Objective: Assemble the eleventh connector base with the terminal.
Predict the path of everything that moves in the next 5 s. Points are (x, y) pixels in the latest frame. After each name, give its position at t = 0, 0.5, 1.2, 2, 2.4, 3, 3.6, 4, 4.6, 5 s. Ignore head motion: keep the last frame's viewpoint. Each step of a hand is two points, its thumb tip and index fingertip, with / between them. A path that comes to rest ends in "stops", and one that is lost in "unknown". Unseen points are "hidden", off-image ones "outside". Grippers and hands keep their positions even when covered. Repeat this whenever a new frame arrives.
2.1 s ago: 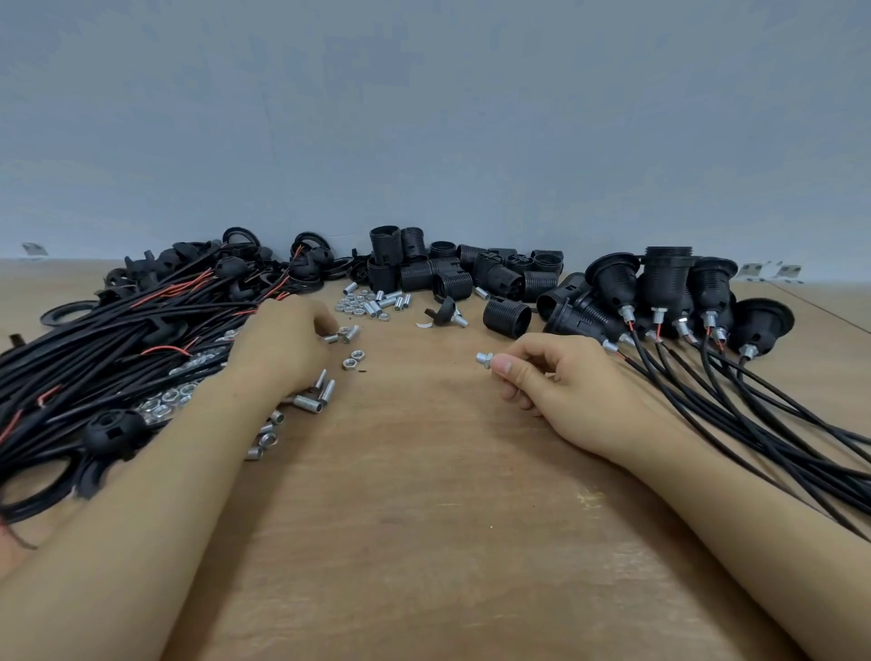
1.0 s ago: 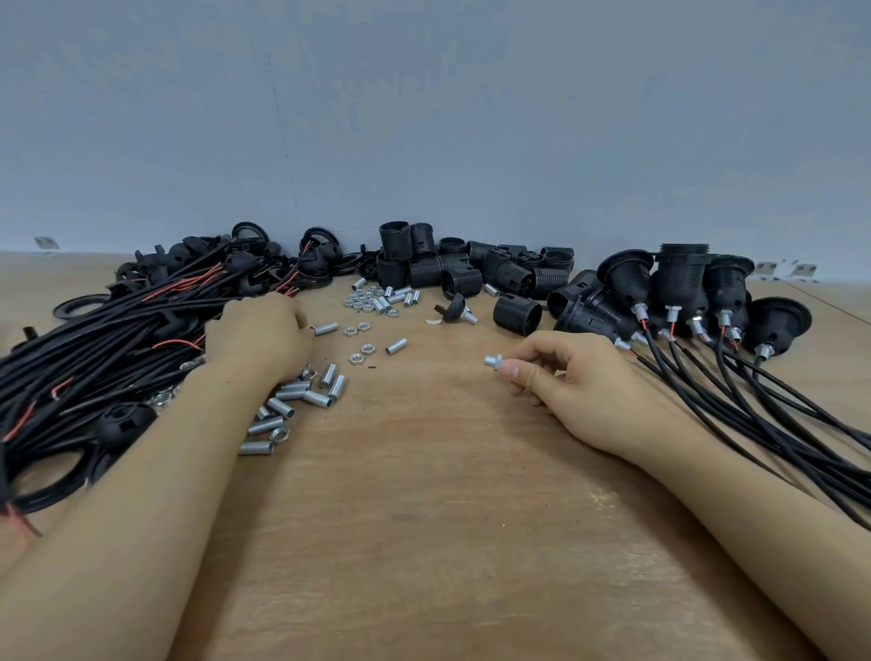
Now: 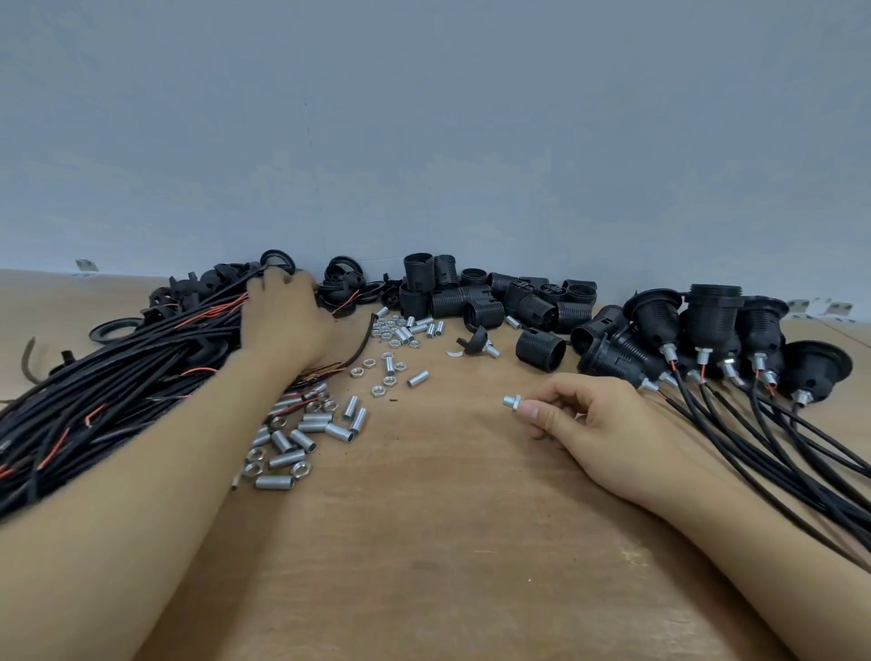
silver threaded tube with nut: (513, 402) (513, 401) (528, 379) (535, 396) (532, 389) (537, 387) (538, 388) (539, 389) (543, 398) (541, 400)
black pronged socket base cap: hidden hidden (501, 376) (513, 393) (511, 390) (510, 389) (508, 390) (512, 391) (521, 395) (525, 389)
left hand: (315, 310)/(308, 287) (267, 307)/(269, 302) (503, 366)/(497, 357) (516, 399)/(530, 370) (516, 393)/(525, 369) (514, 385)/(526, 368) (515, 385)/(527, 370) (517, 387)/(528, 373) (536, 411)/(533, 371) (538, 410)/(529, 370)
right hand: (519, 406)/(522, 420) (520, 404)/(522, 417) (525, 393)/(532, 387) (543, 375)/(546, 419) (538, 372)/(541, 399) (547, 357)/(548, 422) (538, 365)/(542, 408) (558, 347)/(547, 411) (544, 363)/(565, 437) (542, 372)/(557, 422)

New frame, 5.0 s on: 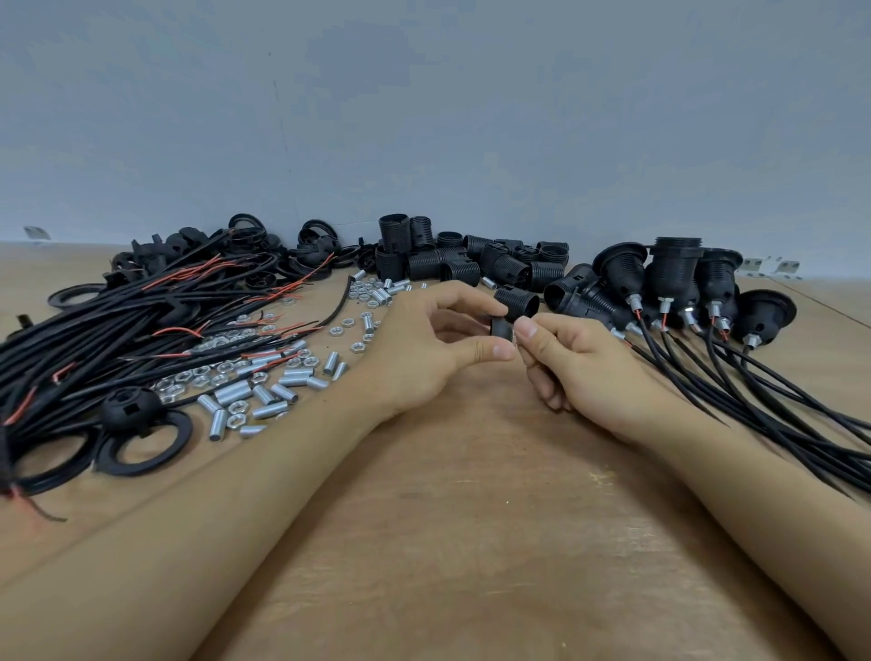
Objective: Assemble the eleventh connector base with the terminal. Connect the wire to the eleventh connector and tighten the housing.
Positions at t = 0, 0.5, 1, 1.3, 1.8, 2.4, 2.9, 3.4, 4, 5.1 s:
silver threaded tube with nut: (516, 345) (514, 347) (511, 350) (504, 353) (500, 356) hidden hidden hidden hidden (513, 336)
black pronged socket base cap: (501, 334) (494, 348) (486, 351) (484, 354) (483, 357) (505, 345) (525, 333) (500, 338) (500, 352) (535, 332)
black cable with red and black wires: hidden hidden hidden hidden hidden (550, 352) (544, 334) (603, 276) (621, 289) (565, 311)
left hand: (513, 353)/(504, 314) (466, 361)/(459, 338) (319, 320)/(298, 308) (316, 322)/(322, 314) (303, 310)/(309, 318) (514, 314)/(532, 321) (519, 333)/(534, 312) (517, 361)/(503, 321) (515, 377)/(509, 337) (529, 342)/(500, 337)
right hand: (517, 318)/(531, 366) (512, 322)/(513, 371) (506, 350)/(503, 351) (503, 348)/(503, 359) (500, 352)/(500, 362) (526, 333)/(510, 331) (540, 307)/(506, 320) (600, 261)/(566, 272) (658, 244)/(645, 260) (532, 316)/(526, 300)

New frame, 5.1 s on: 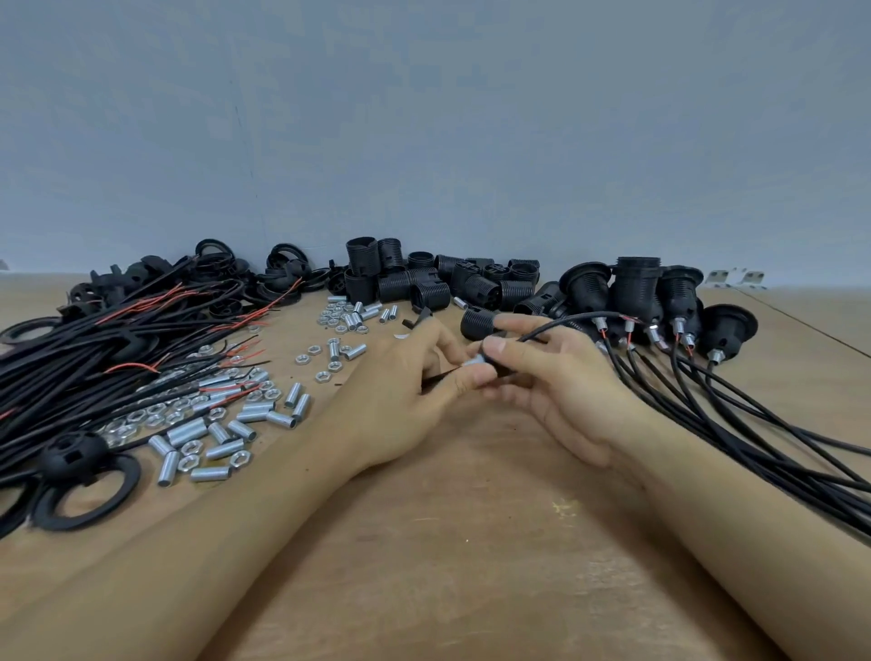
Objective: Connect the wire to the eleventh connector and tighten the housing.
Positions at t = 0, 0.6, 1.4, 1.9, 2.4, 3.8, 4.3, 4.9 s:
silver threaded tube with nut: (474, 363) (633, 339) hidden hidden hidden (553, 418) (572, 412) hidden
black pronged socket base cap: (495, 358) (644, 313) hidden hidden (514, 421) (540, 397) (559, 389) (527, 421)
black cable with red and black wires: (524, 337) (596, 365) (676, 177) (616, 416) (645, 428) (662, 414) (694, 422) (656, 425)
black threaded socket housing: (480, 323) (480, 323) (480, 323) (480, 323) (480, 323) (480, 323) (489, 317) (424, 379)
left hand: (488, 369)/(461, 364) (494, 396)/(496, 419) (338, 337)/(335, 339) (313, 345)/(313, 350) (360, 352)/(350, 345) (421, 328)/(423, 318) (510, 341)/(493, 314) (436, 326)/(442, 357)
right hand: (489, 344)/(488, 324) (685, 258)/(660, 269) (784, 189)/(749, 141) (457, 374)/(438, 369) (473, 354)/(462, 349) (518, 306)/(513, 325) (551, 295)/(549, 315) (480, 346)/(480, 352)

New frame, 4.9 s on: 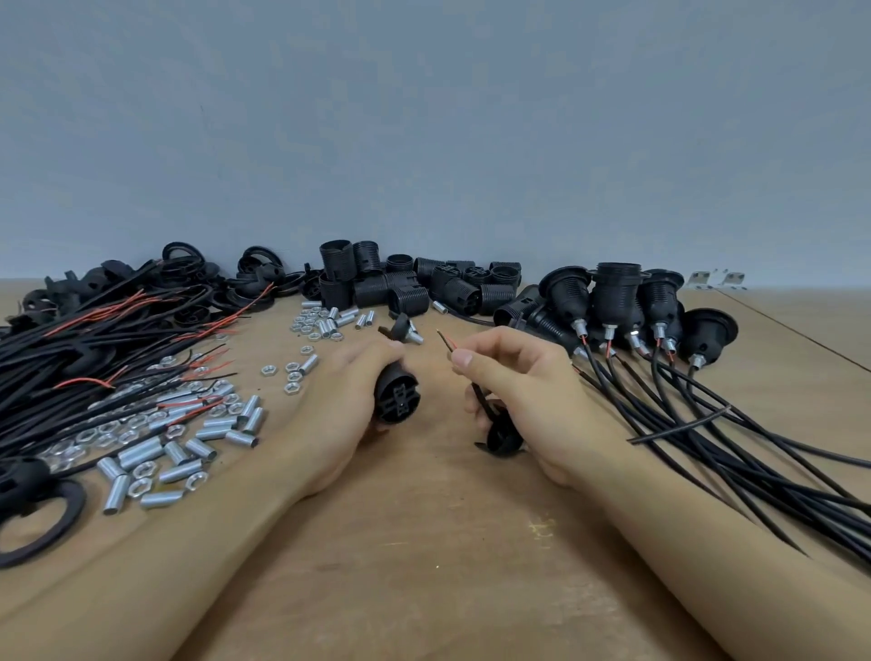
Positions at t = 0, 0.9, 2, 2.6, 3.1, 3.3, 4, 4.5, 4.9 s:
black cable with red and black wires: (634, 440) (611, 435) (569, 429) (570, 437) (597, 439) (603, 438) (608, 439) (611, 440) (609, 446)
left hand: (408, 337)/(414, 370) (388, 311)/(411, 371) (364, 315)/(411, 380) (359, 314)/(409, 371) (362, 314)/(412, 382) (362, 315)/(417, 378) (367, 315)/(417, 383) (369, 315)/(417, 382) (377, 316)/(391, 398)
right hand: (453, 358)/(453, 364) (424, 386)/(425, 398) (408, 389)/(411, 394) (409, 380)/(400, 384) (423, 378)/(423, 382) (423, 384)/(425, 390) (422, 390)/(424, 400) (426, 400)/(426, 407) (422, 407)/(421, 419)

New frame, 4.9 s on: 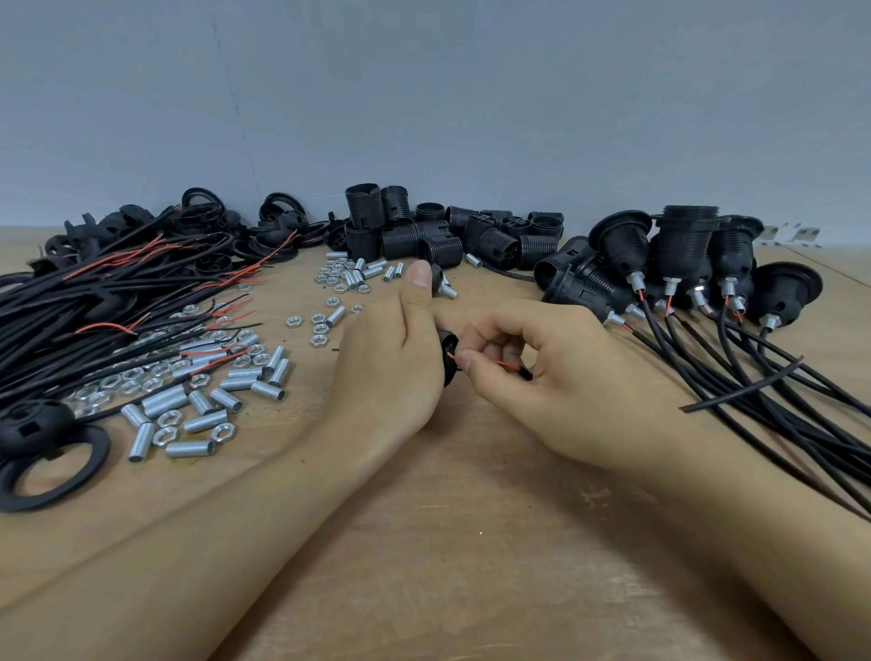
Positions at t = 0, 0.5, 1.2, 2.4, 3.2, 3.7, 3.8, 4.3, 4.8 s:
black pronged socket base cap: hidden (553, 436) (561, 441) (546, 440) (524, 446) (523, 449) (529, 446) (547, 454) (541, 436)
black cable with red and black wires: (687, 409) (709, 406) (741, 403) (755, 432) (678, 430) (669, 423) (671, 421) (698, 414) (649, 420)
left hand: (414, 258)/(427, 351) (410, 261)/(453, 340) (415, 258)/(466, 337) (402, 254)/(454, 324) (411, 255)/(432, 329) (392, 255)/(443, 342) (394, 257)/(440, 344) (410, 259)/(432, 336) (401, 264)/(429, 341)
right hand: (463, 361)/(462, 374) (462, 352)/(469, 381) (457, 355)/(484, 386) (461, 339)/(468, 374) (456, 352)/(464, 365) (453, 344)/(458, 364) (457, 340)/(465, 367) (455, 342)/(474, 385) (458, 348)/(461, 353)

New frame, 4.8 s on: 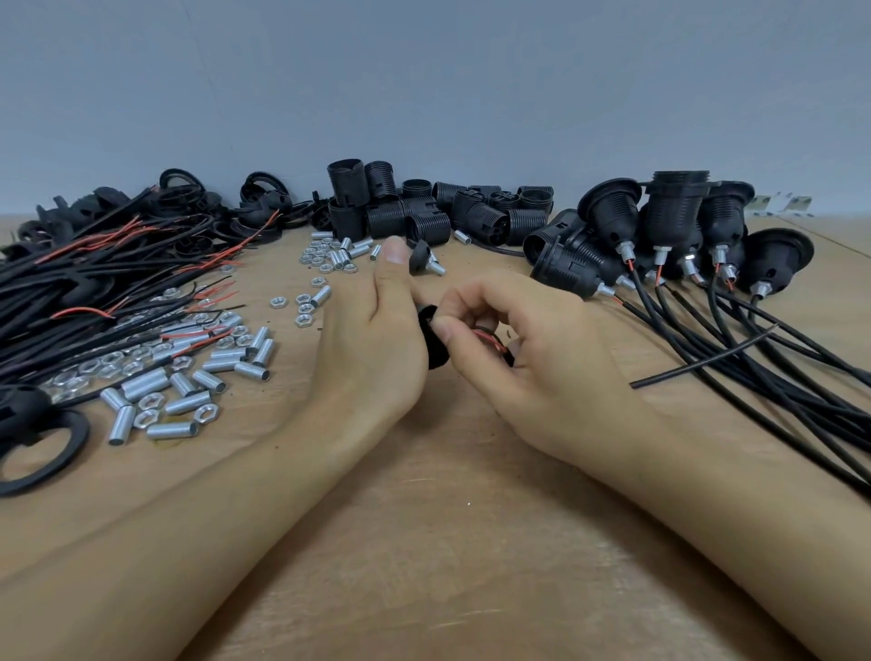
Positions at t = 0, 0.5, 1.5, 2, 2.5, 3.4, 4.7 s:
black pronged socket base cap: (530, 406) (525, 392) (496, 338) (509, 353) (474, 333) (487, 327) (511, 319)
black cable with red and black wires: (637, 384) (673, 373) (481, 314) (484, 335) (710, 346) (574, 381) (752, 395)
black threaded socket housing: (433, 337) (426, 332) (428, 315) (435, 327) (428, 323) (452, 326) (470, 319)
left hand: (383, 235)/(415, 316) (380, 231)/(425, 313) (403, 237)/(432, 291) (419, 242)/(429, 311) (416, 242)/(437, 302) (451, 237)/(434, 311) (385, 268)/(369, 301)
right hand: (442, 319)/(446, 324) (475, 260)/(456, 275) (491, 327)/(453, 303) (490, 345)/(462, 321) (461, 324)/(465, 304) (489, 317)/(463, 316) (462, 337)/(469, 311)

